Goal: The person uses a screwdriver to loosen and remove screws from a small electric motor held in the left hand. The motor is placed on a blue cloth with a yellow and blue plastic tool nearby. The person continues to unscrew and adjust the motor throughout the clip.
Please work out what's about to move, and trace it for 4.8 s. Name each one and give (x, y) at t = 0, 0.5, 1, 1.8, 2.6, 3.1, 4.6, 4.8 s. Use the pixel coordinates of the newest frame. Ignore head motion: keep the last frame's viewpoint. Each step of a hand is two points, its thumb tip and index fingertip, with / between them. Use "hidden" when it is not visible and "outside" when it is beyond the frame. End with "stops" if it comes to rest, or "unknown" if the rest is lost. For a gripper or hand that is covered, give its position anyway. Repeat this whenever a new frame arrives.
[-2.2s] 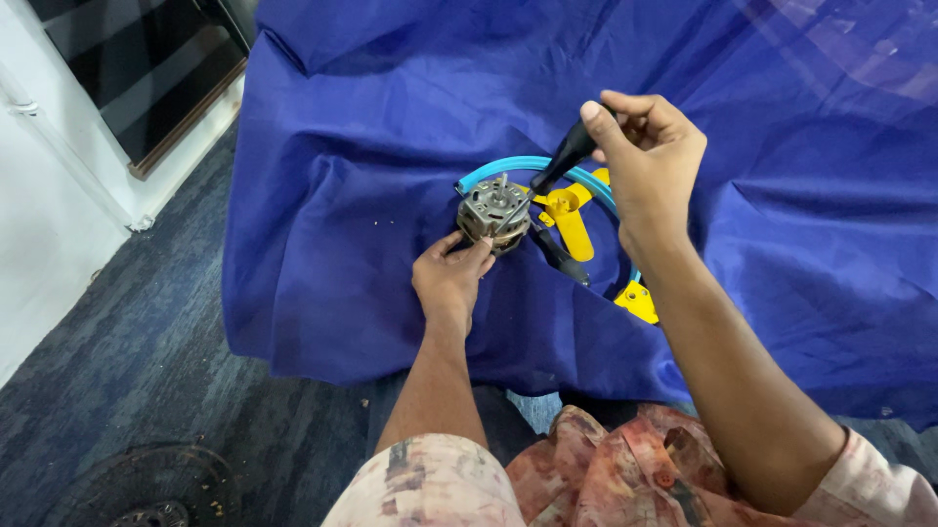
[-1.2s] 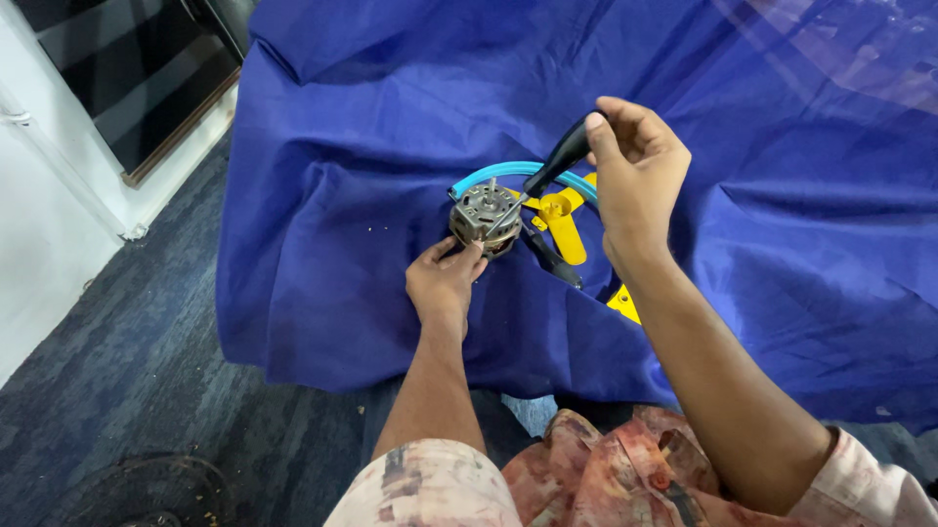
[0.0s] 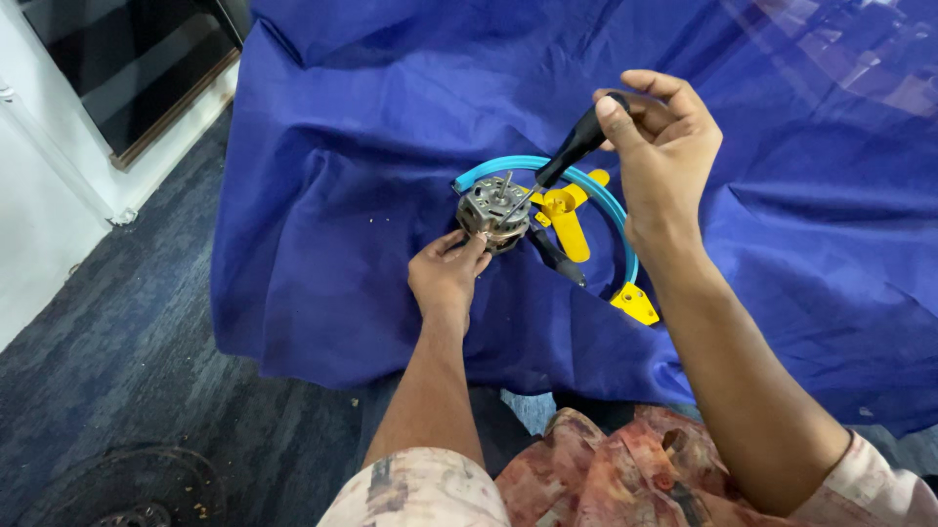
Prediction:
right hand: (606, 99)/(625, 78) (598, 104)/(617, 79) (578, 109)/(597, 102) (580, 123)/(595, 90) (574, 125)/(588, 90) (574, 105)/(592, 100) (585, 103)/(591, 103) (583, 106)/(594, 110)

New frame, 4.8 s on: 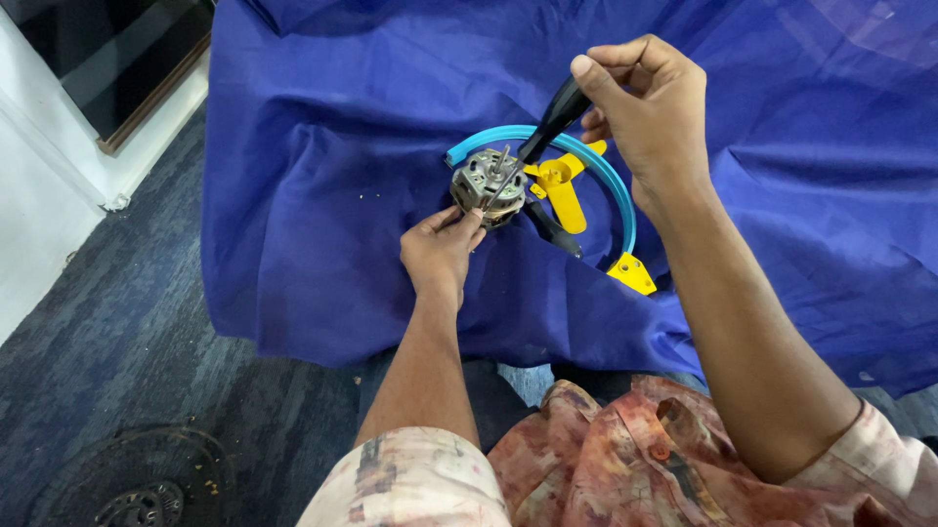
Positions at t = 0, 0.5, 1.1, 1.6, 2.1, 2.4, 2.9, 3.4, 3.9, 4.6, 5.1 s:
right hand: (579, 64)/(592, 68) (578, 71)/(598, 67) (584, 64)/(586, 45) (572, 72)/(581, 43) (582, 74)/(591, 43) (570, 71)/(590, 57) (586, 59)/(595, 61) (585, 62)/(595, 63) (585, 62)/(595, 60) (578, 65)/(590, 54) (588, 62)/(597, 49)

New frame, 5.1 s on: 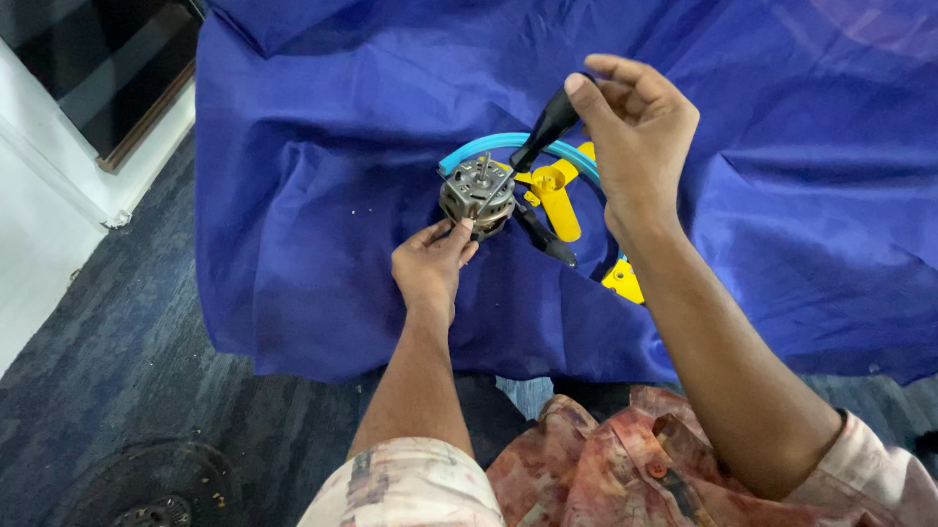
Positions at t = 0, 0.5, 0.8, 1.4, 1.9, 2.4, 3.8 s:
right hand: (573, 81)/(582, 68) (577, 87)/(589, 80) (575, 84)/(584, 81) (565, 85)/(582, 77) (560, 90)/(576, 71) (560, 97)/(582, 85) (567, 92)/(588, 77)

